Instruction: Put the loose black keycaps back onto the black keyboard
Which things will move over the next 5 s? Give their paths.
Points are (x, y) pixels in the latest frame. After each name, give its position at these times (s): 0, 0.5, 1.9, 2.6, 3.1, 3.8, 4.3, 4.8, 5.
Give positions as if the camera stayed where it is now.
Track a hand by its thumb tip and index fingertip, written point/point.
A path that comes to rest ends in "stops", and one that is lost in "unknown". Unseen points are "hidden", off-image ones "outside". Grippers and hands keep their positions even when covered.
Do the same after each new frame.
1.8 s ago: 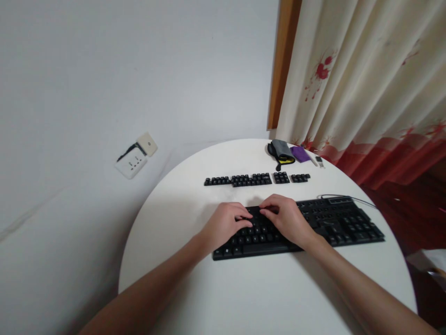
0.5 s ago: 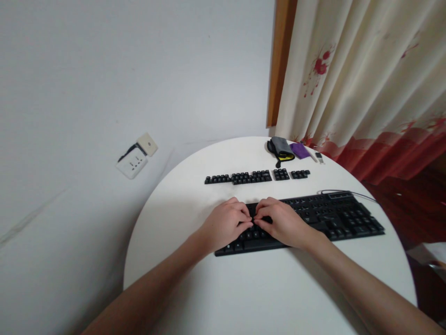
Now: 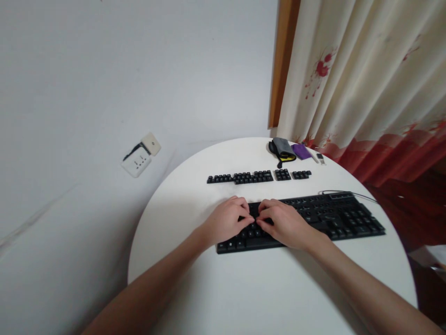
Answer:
black keycap: (237, 182) (237, 182) (234, 191) (234, 190) (236, 193) (237, 193) (242, 199) (256, 213) (260, 215)
black keycap: (241, 182) (241, 182) (241, 182) (245, 186) (246, 188) (246, 188) (252, 187) (275, 200) (272, 208)
left hand: (253, 220)/(252, 223) (240, 190)/(241, 181) (238, 191)/(244, 189) (236, 193)/(239, 187) (237, 196)/(241, 192) (242, 197)/(243, 192) (248, 205)/(248, 192) (258, 216)/(264, 211) (262, 218)/(266, 213)
right hand: (260, 221)/(261, 227) (264, 204)/(266, 214) (263, 205)/(265, 214) (256, 193)/(248, 190) (247, 188)/(246, 191) (257, 182)/(253, 182) (255, 186)/(250, 185) (276, 203)/(272, 199) (273, 210)/(270, 209)

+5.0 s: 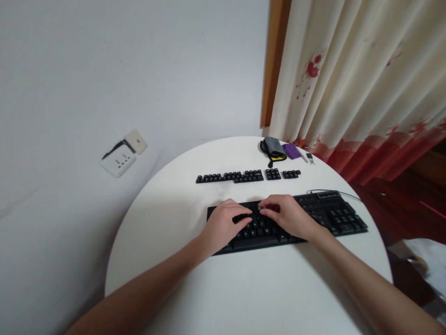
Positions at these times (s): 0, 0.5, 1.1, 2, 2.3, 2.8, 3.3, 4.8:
black keycap: (261, 208) (259, 215) (258, 215) (256, 219) (256, 217) (256, 217) (255, 213) hidden
left hand: (251, 219)/(255, 214) (254, 218)/(259, 217) (254, 217)/(257, 217) (252, 221)/(252, 227) (252, 221)/(255, 223) (251, 220)/(255, 221) (251, 222)/(256, 220) (242, 210)/(247, 211)
right hand: (262, 211)/(259, 210) (260, 216)/(256, 216) (260, 215)/(256, 216) (259, 222)/(260, 224) (257, 215)/(259, 222) (257, 215)/(258, 221) (257, 211)/(260, 223) (259, 212)/(255, 215)

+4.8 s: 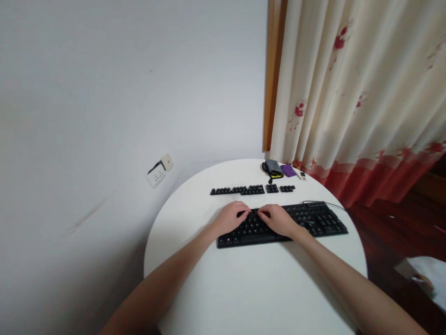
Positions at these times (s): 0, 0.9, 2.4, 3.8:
black keycap: (242, 194) (243, 194) (258, 209) (267, 217)
black keycap: (247, 194) (249, 193) (267, 199) (274, 212)
left hand: (247, 212)/(251, 214) (240, 201)/(243, 190) (261, 213)/(263, 209) (268, 220)/(270, 219)
right hand: (260, 214)/(257, 217) (253, 197)/(247, 189) (267, 202)/(265, 199) (276, 211)/(281, 218)

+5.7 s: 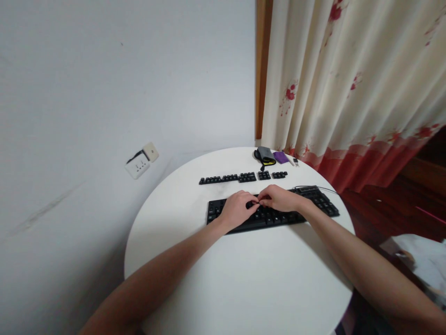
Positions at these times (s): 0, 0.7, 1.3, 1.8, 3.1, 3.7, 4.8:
left hand: (257, 206)/(259, 205) (257, 202)/(260, 199) (252, 198)/(257, 198) (253, 200)/(259, 200) (256, 203)/(260, 204) (252, 210)/(255, 201) (237, 185)/(240, 178)
right hand: (263, 202)/(260, 207) (259, 202)/(262, 207) (263, 202)/(259, 203) (262, 204)/(259, 205) (261, 203)/(263, 204) (261, 206)/(259, 207) (254, 188)/(250, 180)

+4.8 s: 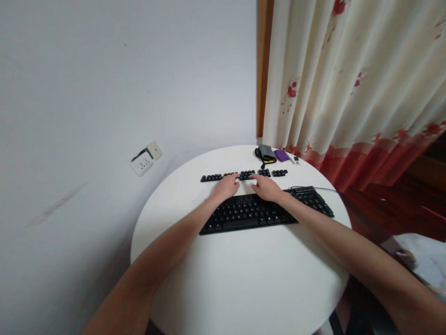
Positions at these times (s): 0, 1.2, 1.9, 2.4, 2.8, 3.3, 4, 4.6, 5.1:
black keycap: (240, 178) (258, 197) (261, 201) stops
black keycap: (247, 178) (261, 180) (265, 199) stops
left hand: (237, 182)/(240, 176) (260, 200)/(261, 200) (262, 203)/(264, 204) (261, 203)/(263, 204) (263, 204)/(263, 206) (263, 203)/(262, 208) stops
right hand: (253, 186)/(250, 178) (261, 184)/(260, 183) (267, 202)/(266, 200) (266, 204)/(265, 203) (267, 204)/(265, 202) (266, 201)/(261, 194) stops

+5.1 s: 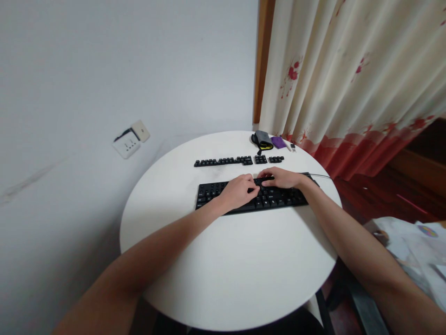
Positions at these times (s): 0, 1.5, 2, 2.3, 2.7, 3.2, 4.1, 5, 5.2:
black keycap: (245, 164) (246, 163) (248, 171) (247, 171) (268, 183) (268, 184) (268, 187) stops
black keycap: (249, 163) (250, 163) (253, 172) (256, 173) (260, 169) (261, 169) (272, 186) (271, 180) (269, 181)
left hand: (259, 189)/(257, 195) (243, 170)/(245, 163) (249, 174)/(249, 174) (250, 173)/(252, 171) (269, 185)/(272, 184) (269, 186)/(271, 187) (269, 187)/(268, 191) (270, 188)/(269, 194) (270, 190)/(269, 195)
right hand: (262, 184)/(257, 181) (256, 171)/(249, 162) (256, 173)/(254, 173) (258, 174)/(256, 172) (262, 170)/(260, 169) (263, 169)/(261, 169) (276, 188)/(271, 185) (273, 184)/(267, 177) (272, 185)/(267, 179)

